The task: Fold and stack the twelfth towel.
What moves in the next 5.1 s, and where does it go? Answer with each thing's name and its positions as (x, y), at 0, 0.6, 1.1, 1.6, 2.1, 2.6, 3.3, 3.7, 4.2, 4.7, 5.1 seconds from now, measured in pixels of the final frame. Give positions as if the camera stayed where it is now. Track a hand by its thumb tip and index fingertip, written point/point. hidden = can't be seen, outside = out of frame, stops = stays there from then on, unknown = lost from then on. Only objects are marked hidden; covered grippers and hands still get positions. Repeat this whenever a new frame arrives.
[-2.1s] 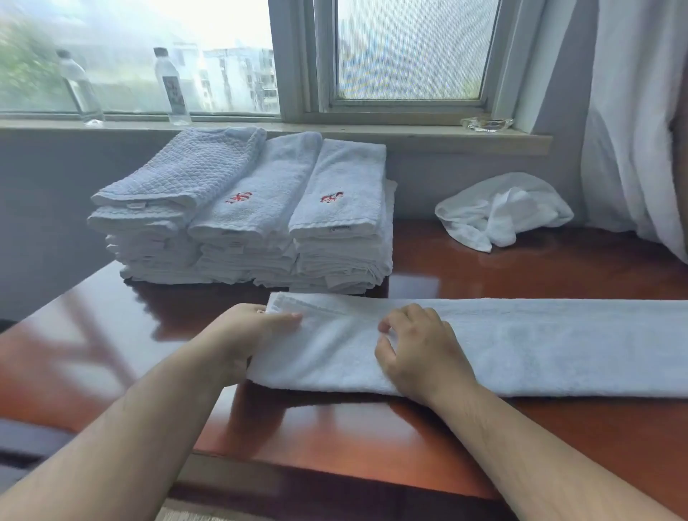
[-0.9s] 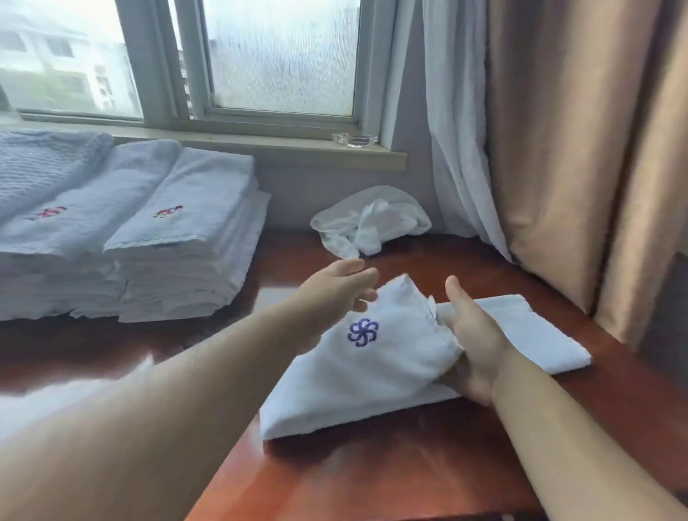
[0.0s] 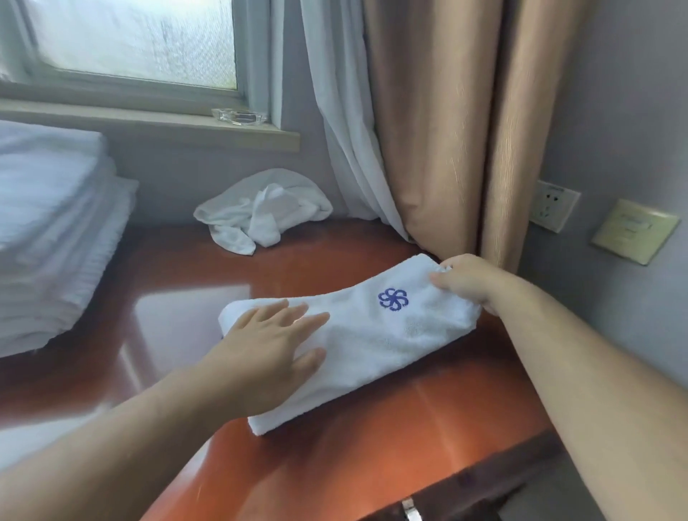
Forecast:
white towel with blue flower: (355, 335) (345, 346) (290, 353) (255, 372) outside outside outside outside outside outside outside
left hand: (321, 344)/(328, 308) (310, 364)/(317, 321) (202, 362)/(154, 318) (158, 355)/(142, 341) outside outside outside outside outside outside outside
right hand: (429, 278)/(432, 289) (361, 308)/(361, 292) (284, 364)/(296, 323) (199, 339)/(240, 266) outside outside outside outside outside outside outside

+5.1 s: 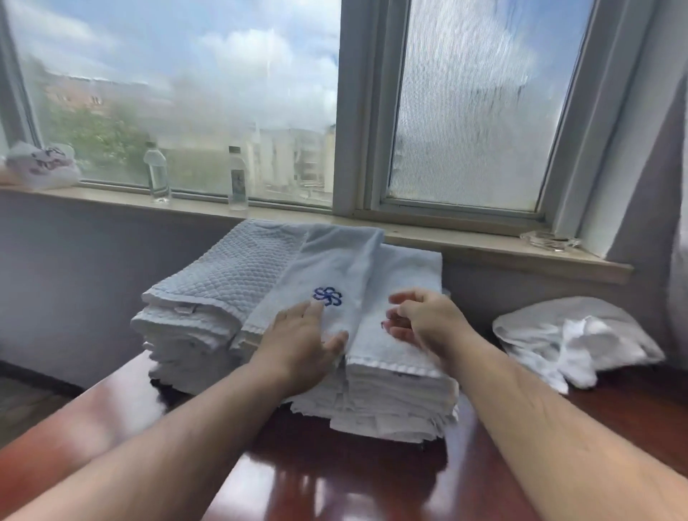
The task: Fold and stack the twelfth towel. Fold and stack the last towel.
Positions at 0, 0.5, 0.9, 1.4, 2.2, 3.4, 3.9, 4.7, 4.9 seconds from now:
white towel with red flower: (575, 338) (575, 338) (575, 338) (562, 336) (570, 427) (527, 462) (602, 520) (607, 477) (597, 477)
left hand: (342, 328)/(318, 296) (541, 411)/(542, 380) (534, 397)/(532, 385) (518, 363)/(516, 355) (567, 478)/(573, 474) outside (595, 519)/outside (547, 512)/(520, 515) outside
right hand: (401, 311)/(390, 306) (616, 447)/(602, 432) (612, 401)/(607, 396) (586, 367)/(598, 381) outside/(651, 413) (626, 485)/(609, 513) outside outside outside

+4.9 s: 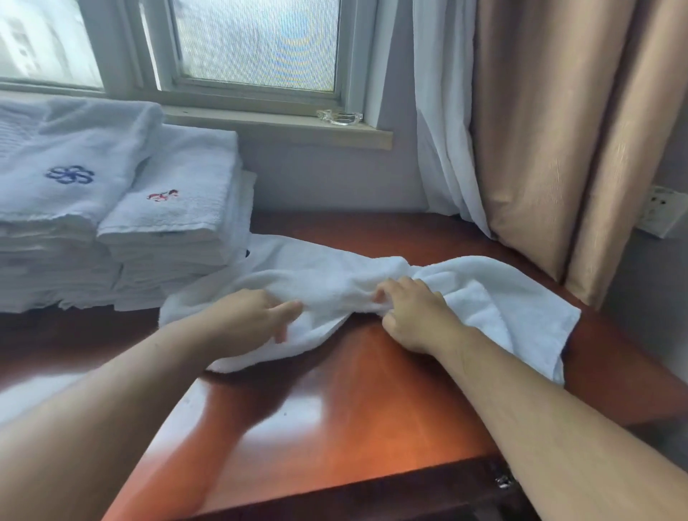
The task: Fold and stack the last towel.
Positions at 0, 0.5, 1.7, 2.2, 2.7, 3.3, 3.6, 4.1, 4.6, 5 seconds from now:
white towel with red flower: (360, 288) (365, 299) (371, 299) (354, 351) (324, 367) (330, 296) (332, 300) (339, 300) (285, 316) (288, 337)
left hand: (303, 306)/(285, 341) (261, 305)/(266, 289) (293, 328)/(290, 327) (276, 371)/(277, 361) (280, 352)/(251, 349) (246, 287)/(240, 274) (171, 344)/(150, 358) (251, 285)/(245, 283) (109, 300)/(123, 301) (224, 325)/(234, 313)
right hand: (382, 310)/(378, 298) (383, 314)/(370, 312) (403, 315)/(400, 323) (377, 395)/(369, 340) (354, 327)/(378, 357) (329, 306)/(335, 311) (293, 339)/(311, 340) (314, 302)/(319, 332) (275, 302)/(290, 336) (319, 317)/(321, 327)

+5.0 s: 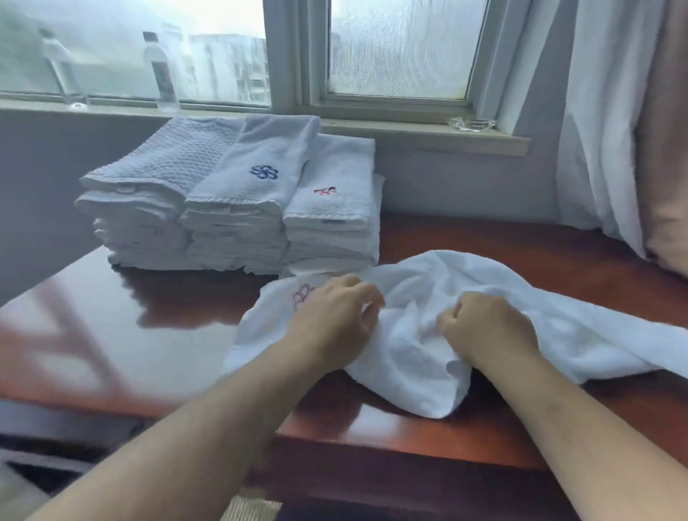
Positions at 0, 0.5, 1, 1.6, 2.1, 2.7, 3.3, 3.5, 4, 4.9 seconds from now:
white towel with red flower: (425, 322) (425, 355) (430, 356) (432, 346) (436, 345) (426, 345) (458, 366) (470, 361) (482, 350) (470, 332)
left hand: (378, 301)/(384, 293) (483, 371)/(457, 340) (516, 360)/(510, 319) (565, 356)/(561, 332) (534, 353)/(555, 325) (528, 343)/(553, 332) (538, 356)/(551, 354) (531, 342)/(524, 315) (475, 289)/(492, 284) (319, 221)/(318, 219)
right hand: (453, 311)/(452, 320) (570, 324)/(582, 331) (585, 307)/(579, 270) outside (604, 305)/(585, 309) (639, 314)/(646, 316) (622, 335)/(628, 347) (602, 313)/(630, 317) (563, 280)/(555, 272) (384, 317)/(387, 290)

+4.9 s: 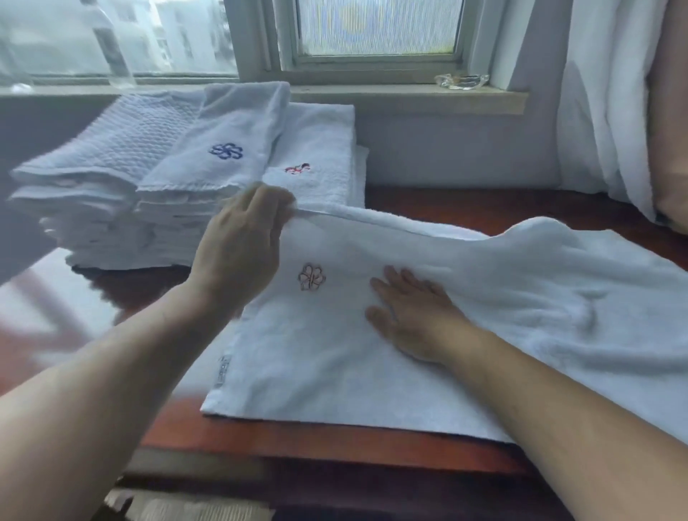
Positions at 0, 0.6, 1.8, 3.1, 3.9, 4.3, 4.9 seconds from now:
white towel with red flower: (462, 322) (465, 342) (479, 330) (442, 341) (438, 346) (421, 346) (416, 339)
left hand: (282, 206)/(283, 204) (312, 320)/(325, 278) (485, 253)/(495, 246) (436, 294)/(456, 262) (246, 321)/(267, 285) (225, 280)/(201, 316) (236, 268)/(216, 254)
right hand: (368, 307)/(372, 275) (479, 295)/(458, 299) (617, 185)/(598, 193) (620, 281)/(643, 272) (362, 317)/(361, 313) (326, 328)/(334, 308) (356, 320)/(343, 325)

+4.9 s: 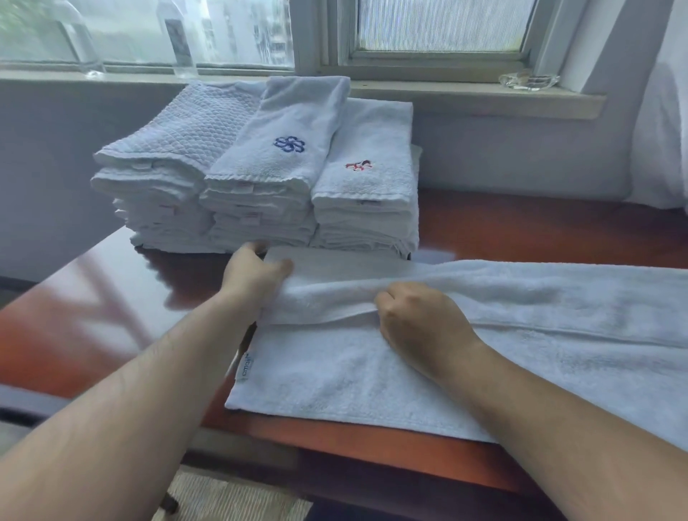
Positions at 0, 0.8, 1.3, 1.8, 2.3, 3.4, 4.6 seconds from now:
white towel with red flower: (473, 349) (490, 354) (484, 346) (492, 349) (495, 358) (493, 374) (520, 332)
left hand: (292, 260)/(271, 245) (488, 320)/(480, 283) (555, 323)/(559, 329) (606, 361)/(613, 323) (614, 385)/(616, 332) outside/(657, 479) (516, 318)/(522, 290)
right hand: (411, 323)/(400, 328) (631, 306)/(635, 332) outside outside outside outside (687, 306)/(686, 292)

